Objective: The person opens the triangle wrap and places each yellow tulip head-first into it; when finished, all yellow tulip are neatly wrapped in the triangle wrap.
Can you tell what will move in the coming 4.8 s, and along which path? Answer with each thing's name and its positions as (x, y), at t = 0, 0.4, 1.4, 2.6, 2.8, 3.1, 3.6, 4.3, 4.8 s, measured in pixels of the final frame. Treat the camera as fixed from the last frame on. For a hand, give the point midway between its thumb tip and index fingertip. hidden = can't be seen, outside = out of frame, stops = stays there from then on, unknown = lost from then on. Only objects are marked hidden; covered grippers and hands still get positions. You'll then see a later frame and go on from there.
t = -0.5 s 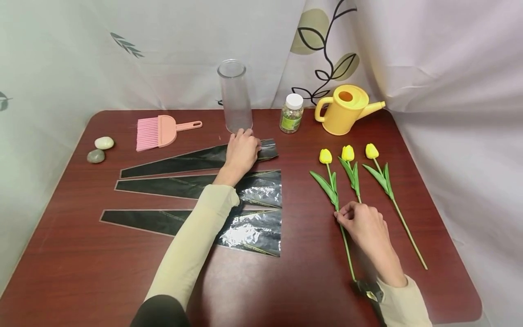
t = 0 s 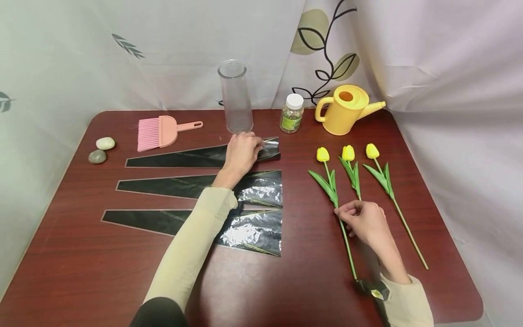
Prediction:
yellow tulip: (336, 205) (341, 182) (343, 143) (282, 157) (284, 156) (285, 156) (285, 156) (254, 160) (255, 161)
right hand: (338, 213) (339, 193) (331, 141) (290, 155) (316, 147) (320, 147) (318, 150) (285, 159) (301, 156)

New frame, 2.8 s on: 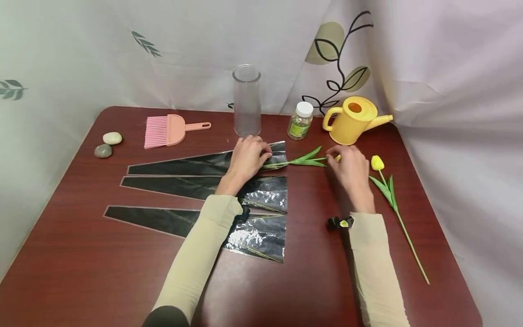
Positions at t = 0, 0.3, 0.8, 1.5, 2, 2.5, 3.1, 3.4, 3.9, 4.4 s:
yellow tulip: (293, 162) (293, 161) (293, 162) (263, 164) (263, 165) (263, 164) (253, 162) (239, 162) (236, 161) (233, 161)
right hand: (324, 155) (328, 155) (325, 158) (293, 164) (308, 162) (314, 166) (304, 165) (291, 165) (288, 163) (308, 165)

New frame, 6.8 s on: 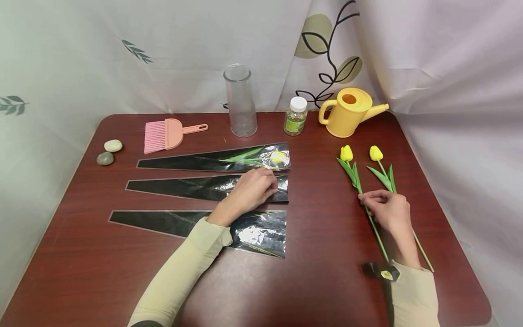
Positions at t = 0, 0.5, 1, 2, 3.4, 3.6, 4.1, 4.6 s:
yellow tulip: (360, 192) (358, 184) (372, 169) (325, 181) (298, 187) stops
right hand: (363, 198) (358, 189) (368, 174) (316, 180) (324, 182) (325, 183) (331, 182) (326, 186)

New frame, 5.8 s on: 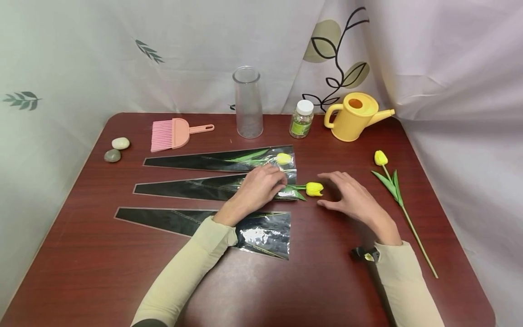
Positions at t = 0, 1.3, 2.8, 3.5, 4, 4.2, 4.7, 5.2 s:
yellow tulip: (270, 188) (244, 187) (238, 186) stops
black triangular plastic wrap: (196, 223) (196, 223) (213, 224) (215, 220) (214, 225) stops
left hand: (282, 187) (283, 185) (279, 229) stops
right hand: (316, 191) (294, 189) (394, 203) (398, 203) (407, 207) (405, 216) (403, 212) (397, 218)

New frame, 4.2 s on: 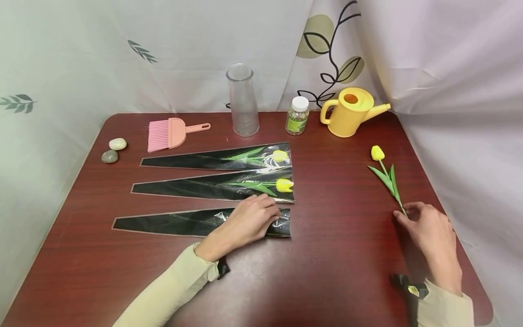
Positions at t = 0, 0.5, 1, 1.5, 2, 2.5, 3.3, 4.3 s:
yellow tulip: (399, 200) (397, 202) (393, 206) (377, 212) (361, 215) (336, 217) (316, 217) (294, 219)
right hand: (402, 211) (400, 207) (393, 214) (366, 215) (350, 217) (327, 219) (307, 219) (330, 221)

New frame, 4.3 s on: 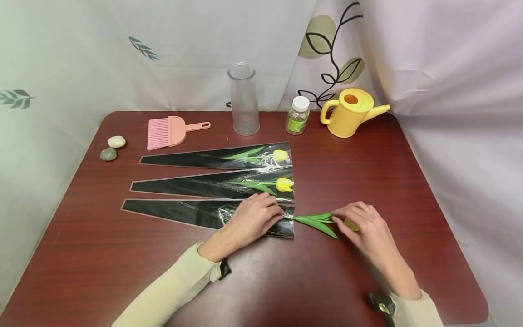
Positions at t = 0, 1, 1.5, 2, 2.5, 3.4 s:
yellow tulip: (296, 218) (295, 218) (267, 222) (260, 223) (259, 223) hidden
right hand: (331, 220) (331, 228) (300, 229) (293, 230) (316, 230) unknown

